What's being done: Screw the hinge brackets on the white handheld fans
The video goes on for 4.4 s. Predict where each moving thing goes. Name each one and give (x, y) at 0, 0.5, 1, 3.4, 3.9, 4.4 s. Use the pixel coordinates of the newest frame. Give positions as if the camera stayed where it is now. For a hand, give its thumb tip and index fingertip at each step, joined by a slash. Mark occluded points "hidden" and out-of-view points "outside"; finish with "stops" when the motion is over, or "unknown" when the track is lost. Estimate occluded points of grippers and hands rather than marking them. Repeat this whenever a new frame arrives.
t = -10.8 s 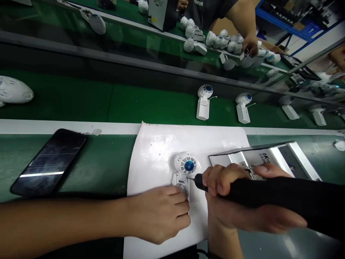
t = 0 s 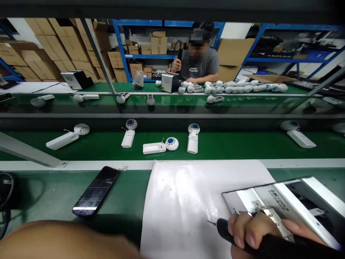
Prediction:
black electric screwdriver: hidden hidden hidden (256, 236) (275, 248) outside
white handheld fan with blue center: (193, 137) (193, 137) (177, 135) (202, 227) (202, 228) (185, 202)

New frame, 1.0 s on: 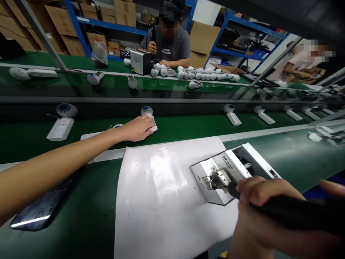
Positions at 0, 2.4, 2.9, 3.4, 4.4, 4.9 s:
black electric screwdriver: hidden (210, 192) (222, 196) (234, 202) (239, 208) (264, 195)
white handheld fan with blue center: (149, 119) (173, 198) (173, 198) (160, 181) (47, 134) (47, 134)
white handheld fan with blue center: (232, 114) (232, 114) (232, 114) (232, 114) (177, 118) (161, 188)
left hand: (154, 132)/(154, 133) (180, 244)/(177, 234) (182, 246)/(174, 235) (160, 201)/(158, 197) (182, 135)/(180, 130) (171, 232)/(165, 231)

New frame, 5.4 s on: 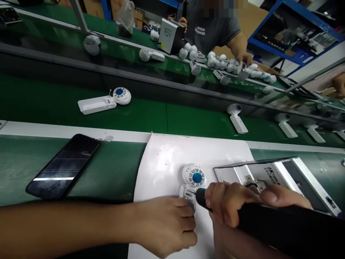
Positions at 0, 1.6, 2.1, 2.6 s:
black electric screwdriver: (272, 222) hidden (290, 236) (276, 215)

